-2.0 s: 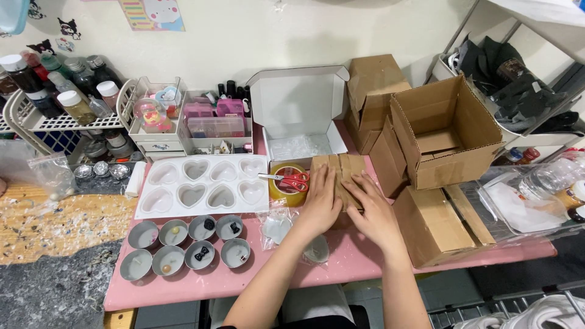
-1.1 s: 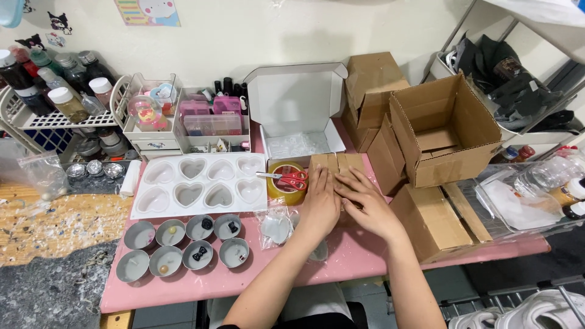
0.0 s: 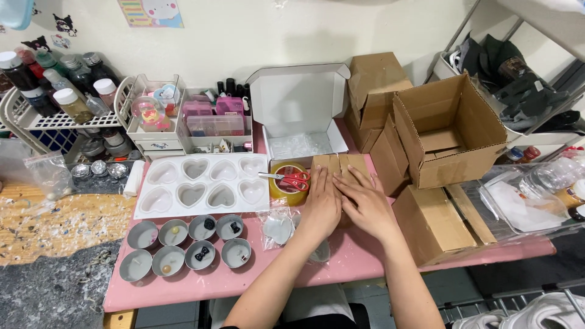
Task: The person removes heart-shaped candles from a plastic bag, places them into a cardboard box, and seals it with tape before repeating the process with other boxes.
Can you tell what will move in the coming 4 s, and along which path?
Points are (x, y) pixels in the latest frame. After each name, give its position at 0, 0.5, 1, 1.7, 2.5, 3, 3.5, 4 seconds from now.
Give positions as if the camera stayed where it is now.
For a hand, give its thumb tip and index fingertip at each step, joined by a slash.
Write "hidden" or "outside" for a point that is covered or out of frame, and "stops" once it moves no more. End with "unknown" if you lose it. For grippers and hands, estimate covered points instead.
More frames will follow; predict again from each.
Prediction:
small taped cardboard box: (340, 182) (341, 185) (345, 182) (352, 186) (354, 182) (358, 174) (366, 169) (368, 168)
left hand: (337, 193)/(328, 174) (336, 197)/(335, 175) (340, 186)/(313, 161) (336, 187)/(322, 161) (339, 183)/(322, 165) (350, 203)/(328, 172) (348, 207)/(343, 174) (343, 201)/(340, 172)
right hand: (345, 199)/(337, 179) (362, 192)/(358, 181) (358, 205)/(376, 172) (362, 206)/(382, 174) (366, 197)/(380, 170) (376, 193)/(385, 177) (412, 163)/(447, 151) (425, 155)/(427, 163)

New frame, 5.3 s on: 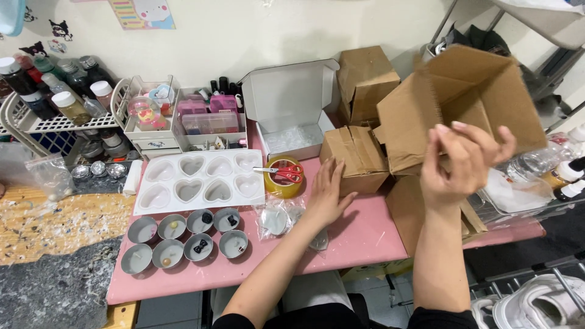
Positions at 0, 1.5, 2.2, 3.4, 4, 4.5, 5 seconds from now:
cardboard box with loose flaps: (462, 110) (297, 120) (248, 139) (217, 153) (233, 156) (229, 155) (225, 155)
roll of yellowish packing tape: (283, 176) (283, 176) (283, 176) (317, 183) (362, 212) stops
red-handled scissors: (281, 171) (281, 171) (281, 171) (324, 178) (356, 199) (364, 181) (348, 146)
left hand: (354, 193)/(341, 159) (292, 164)/(297, 164) (206, 168)/(218, 166) (176, 184)/(188, 180) (195, 183)/(206, 183) (194, 183)/(204, 190) (190, 185)/(201, 189)
right hand: (436, 132)/(442, 132) (399, 150)/(413, 134) (327, 180)/(335, 165) (330, 205)/(335, 193) (358, 219)/(363, 212) (372, 184)/(378, 172) (347, 166)/(355, 150)

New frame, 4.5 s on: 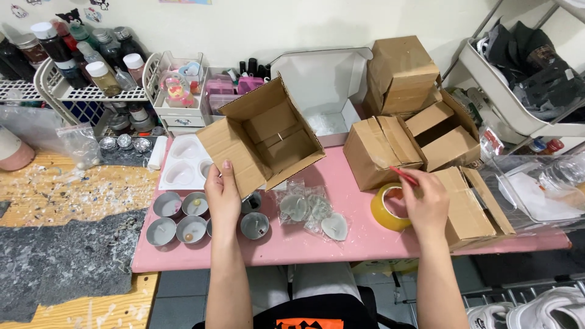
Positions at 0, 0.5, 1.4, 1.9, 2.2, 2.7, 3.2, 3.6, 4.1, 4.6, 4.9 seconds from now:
cardboard box with loose flaps: (263, 138) (260, 137) (294, 140) (321, 162) (315, 150) (314, 141) (330, 142) (324, 137) (322, 142) (318, 137) (314, 137)
red-handled scissors: (402, 175) (385, 138) stops
gray heart candle in clear bag: (293, 206) (293, 206) (333, 210) (336, 222) (336, 222) (334, 217) (338, 211) (346, 163) (328, 132) (314, 145) (309, 148)
bunch of bagged gray heart candles: (326, 220) (326, 220) (362, 236) (354, 221) stops
left hand: (227, 163)/(235, 170) (223, 164)/(232, 169) (250, 154)/(257, 157) (281, 151)/(276, 159) (273, 143)/(271, 149) (272, 129)/(269, 137) (327, 168)/(313, 148) (303, 169)/(311, 156) (310, 171)/(315, 168) stops
right hand: (404, 180)/(413, 168) (378, 159)/(389, 143) (335, 222)/(337, 192) (341, 202)/(362, 175) (335, 183)/(343, 169) (327, 213)/(339, 183) (348, 195)/(350, 192) (371, 140)/(377, 133) (340, 114)/(328, 113) (318, 133)/(317, 130) (320, 142)/(315, 134)

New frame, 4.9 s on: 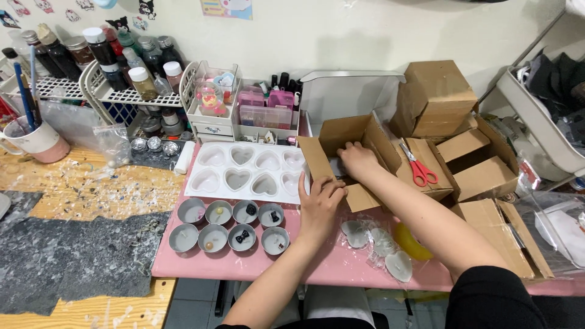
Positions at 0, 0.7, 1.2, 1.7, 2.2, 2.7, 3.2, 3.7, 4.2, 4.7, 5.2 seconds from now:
round tin candle with black decoration: (271, 216) (271, 216) (273, 205) (347, 173) (347, 172) (350, 183) (350, 183) hidden hidden hidden hidden
left hand: (338, 198)/(344, 191) (343, 203)/(344, 182) (343, 203)/(346, 185) (340, 203)/(345, 188) (342, 201)/(345, 187) (338, 198)/(341, 186) (338, 199)/(335, 189) (338, 191)/(336, 175) (333, 183)/(324, 172) (332, 167)/(325, 139) (341, 160)/(340, 123)
right hand: (348, 162)/(343, 154) (277, 210)/(260, 202) (289, 214)/(267, 195) (349, 183)/(357, 164) (347, 187)/(352, 177) (353, 169)/(357, 152) (390, 180)/(390, 165) (390, 174)/(399, 169) (381, 180)/(393, 170) (373, 180)/(397, 177) (374, 181)/(397, 177)

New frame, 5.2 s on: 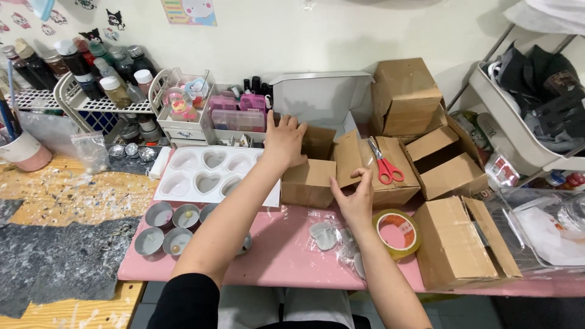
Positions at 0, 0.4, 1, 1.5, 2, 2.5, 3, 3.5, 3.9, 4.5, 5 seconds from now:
cardboard box with loose flaps: (313, 167) (311, 168) (309, 168) (308, 167) (305, 169) (307, 169) (307, 169) (304, 170) stops
left hand: (304, 161)/(301, 124) (298, 157)/(302, 147) (332, 172)/(331, 148) (288, 165)/(287, 149) (301, 168)/(289, 146) (301, 170)/(288, 144) (300, 174)/(287, 146) (292, 171)/(282, 146) stops
right hand: (333, 180)/(355, 175) (333, 177)/(349, 160) (336, 178)/(355, 156) (321, 186)/(319, 163) (313, 186)/(313, 166) (305, 167)/(300, 150) (308, 170)/(298, 161) (305, 183)/(298, 166) (298, 170)/(297, 155) (305, 172)/(302, 152) (299, 196)/(299, 167)

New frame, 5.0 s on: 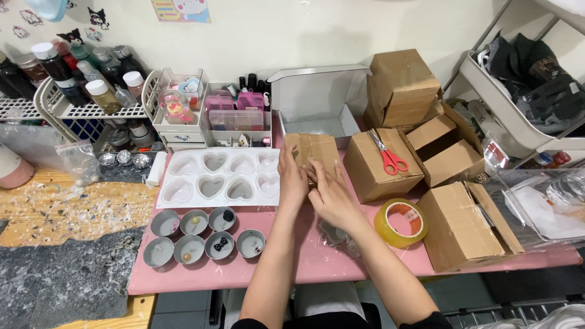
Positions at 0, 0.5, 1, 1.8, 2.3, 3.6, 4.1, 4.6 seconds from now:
cardboard box with loose flaps: (311, 166) (313, 166) (313, 167) (316, 165) (319, 162) (333, 160) stops
left hand: (299, 168)/(292, 144) (306, 161)/(293, 143) (301, 168)/(288, 145) (311, 166)/(290, 147) (330, 185)/(315, 155) (298, 150)/(299, 147) (295, 146)/(300, 143) (292, 144)/(300, 142)
right hand: (313, 191)/(311, 162) (306, 168)/(309, 139) (314, 196)/(315, 166) (328, 176)/(337, 157) (334, 193)/(340, 162) (375, 172)/(384, 155) (378, 171)/(385, 158) (385, 169)/(393, 160)

